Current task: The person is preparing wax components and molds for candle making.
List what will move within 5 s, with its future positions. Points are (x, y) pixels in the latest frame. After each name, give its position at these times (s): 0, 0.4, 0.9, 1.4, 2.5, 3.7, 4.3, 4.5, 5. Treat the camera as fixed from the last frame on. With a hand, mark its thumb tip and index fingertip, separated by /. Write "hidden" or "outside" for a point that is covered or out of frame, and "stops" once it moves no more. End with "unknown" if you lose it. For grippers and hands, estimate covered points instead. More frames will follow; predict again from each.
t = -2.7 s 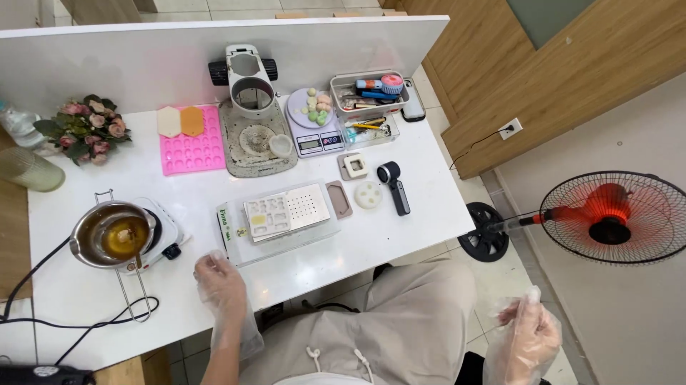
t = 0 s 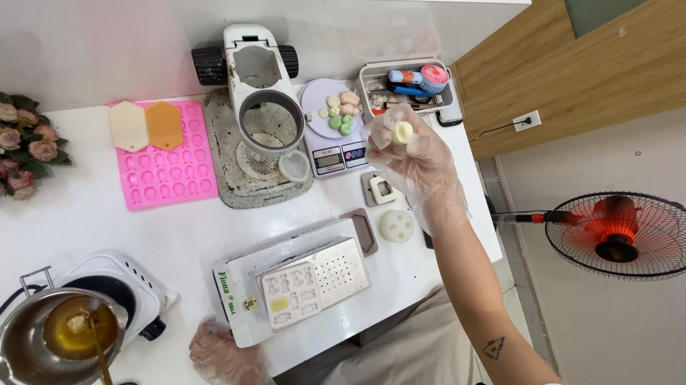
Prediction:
small cream round wax piece: (402, 133) (347, 133) hidden hidden hidden hidden hidden hidden hidden
left hand: (244, 323)/(209, 323) (244, 315)/(211, 316) (248, 314)/(213, 316) (244, 319)/(216, 315) (245, 317)/(218, 314) (258, 317)/(231, 316) (260, 316)/(233, 318) (260, 314)/(230, 316) (257, 319)/(232, 319)
right hand: (409, 141)/(398, 120) (347, 142)/(343, 127) (328, 115)/(334, 109) (326, 120)/(332, 107) (334, 97)/(336, 92) (333, 121)/(339, 108) (332, 85)/(335, 82) (329, 84)/(336, 86) (332, 76)/(333, 76)

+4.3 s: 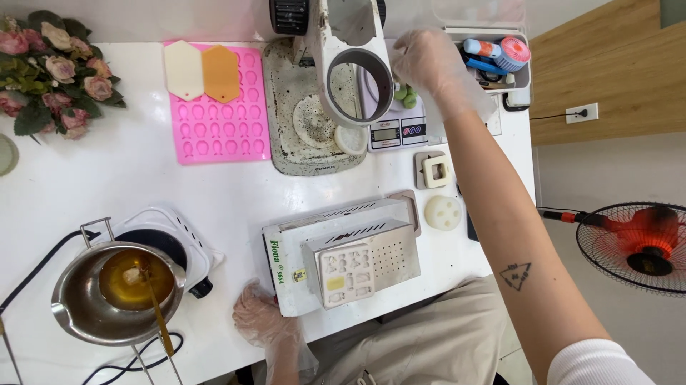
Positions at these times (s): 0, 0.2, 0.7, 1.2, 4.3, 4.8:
right hand: (395, 51)/(398, 48) (390, 50)/(397, 53) (397, 41)/(396, 40) (381, 47)/(386, 47) (352, 40)/(356, 37) (360, 44)/(363, 42)

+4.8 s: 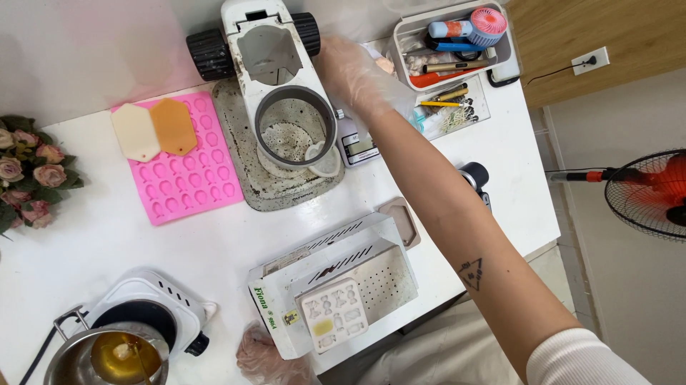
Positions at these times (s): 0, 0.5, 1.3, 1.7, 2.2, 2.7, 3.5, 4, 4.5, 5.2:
small cream round wax piece: hidden (391, 95) outside outside outside outside outside outside (437, 364) (401, 333)
right hand: (310, 61)/(315, 57) (401, 95)/(393, 109) outside outside outside outside outside outside (422, 356)/(435, 336) (394, 334)/(414, 309)

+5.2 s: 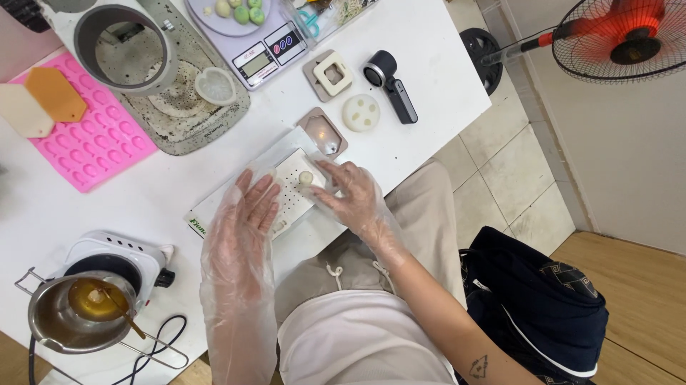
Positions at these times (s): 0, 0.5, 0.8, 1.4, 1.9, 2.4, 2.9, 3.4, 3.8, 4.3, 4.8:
round white silicone mold: (360, 112) (355, 111) (358, 111) (330, 96) (270, 97) (271, 109) stops
rectangular white silicone mold: (280, 225) (280, 225) (280, 225) (280, 225) (280, 225) (280, 225) (280, 225) (280, 225) (254, 215) (260, 223) (268, 223)
small yellow wax piece: (230, 235) (230, 235) (230, 235) (230, 235) (230, 235) (230, 235) (230, 235) (230, 235) (244, 238) (243, 238) (263, 240)
left hand: (232, 192)/(250, 174) (220, 192)/(237, 172) (200, 200)/(212, 177) (176, 220)/(179, 200) (174, 224)/(178, 207) (248, 212)/(232, 190) (471, 249)/(456, 260) (298, 239)/(257, 248) (274, 232)/(256, 240) (269, 244)/(260, 231) (258, 210)/(244, 206)
right hand: (316, 188)/(323, 158) (360, 138)/(363, 83) (354, 135)/(363, 88) (328, 120)/(338, 66) (283, 120)/(275, 66) (299, 77)/(313, 22) (426, 136)/(450, 102) (394, 187)/(405, 183) (264, 208)/(244, 192) (273, 208)/(277, 191) (287, 221)/(290, 196)

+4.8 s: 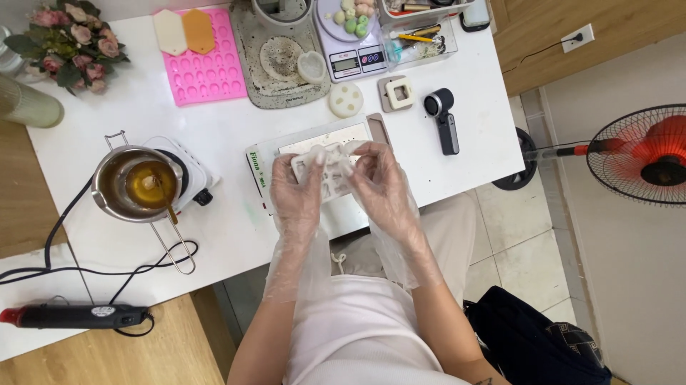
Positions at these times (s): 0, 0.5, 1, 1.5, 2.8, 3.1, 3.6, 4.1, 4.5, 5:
rectangular white silicone mold: (327, 172) (402, 145) (452, 150) (481, 186) (438, 134) (428, 143) (389, 147) (372, 150) (328, 168) (316, 168)
small yellow wax piece: (339, 162) (394, 135) (441, 138) (472, 166) (445, 123) (438, 118) (395, 122) (382, 129) (391, 129) (404, 127)
left hand: (321, 161)/(309, 156) (373, 132)/(372, 127) (416, 114)/(414, 139) (459, 132)/(440, 164) (435, 111)/(404, 148) (417, 102)/(393, 138) (375, 103)/(360, 131) (354, 114)/(344, 139) (306, 139)/(304, 166) (321, 209)/(287, 137)
right hand: (347, 172)/(356, 153) (399, 166)/(437, 133) (468, 133)/(513, 96) (508, 149)/(484, 147) (439, 140)/(459, 109) (448, 127)/(453, 104) (414, 121)/(407, 106) (397, 133)/(390, 118) (407, 129)/(399, 114) (419, 127)/(412, 114)

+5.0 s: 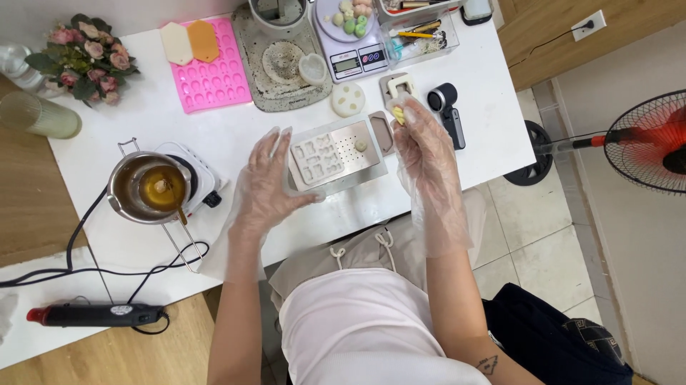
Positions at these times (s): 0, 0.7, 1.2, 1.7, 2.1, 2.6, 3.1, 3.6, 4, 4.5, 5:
small yellow wax piece: (399, 114) (397, 115) (398, 115) (399, 115) (401, 116) (398, 116) (379, 126) (363, 145) (359, 148) (363, 151) (350, 121)
left hand: (320, 200)/(285, 129) (318, 196)/(300, 141) (317, 195)/(299, 139) (316, 196)/(300, 140) (320, 201)/(286, 132) (320, 195)/(297, 139) (294, 162)/(296, 144) (310, 150)/(350, 132) (307, 150)/(348, 135) (321, 154)/(353, 144) (320, 136)/(347, 127)
right hand: (413, 114)/(407, 101) (411, 115)/(406, 100) (411, 115)/(407, 101) (413, 115)/(407, 102) (416, 114)/(407, 102) (413, 114)/(405, 102) (399, 124)/(390, 109) (364, 163)/(377, 129) (357, 168)/(374, 128) (362, 163)/(372, 137) (350, 134)/(359, 107)

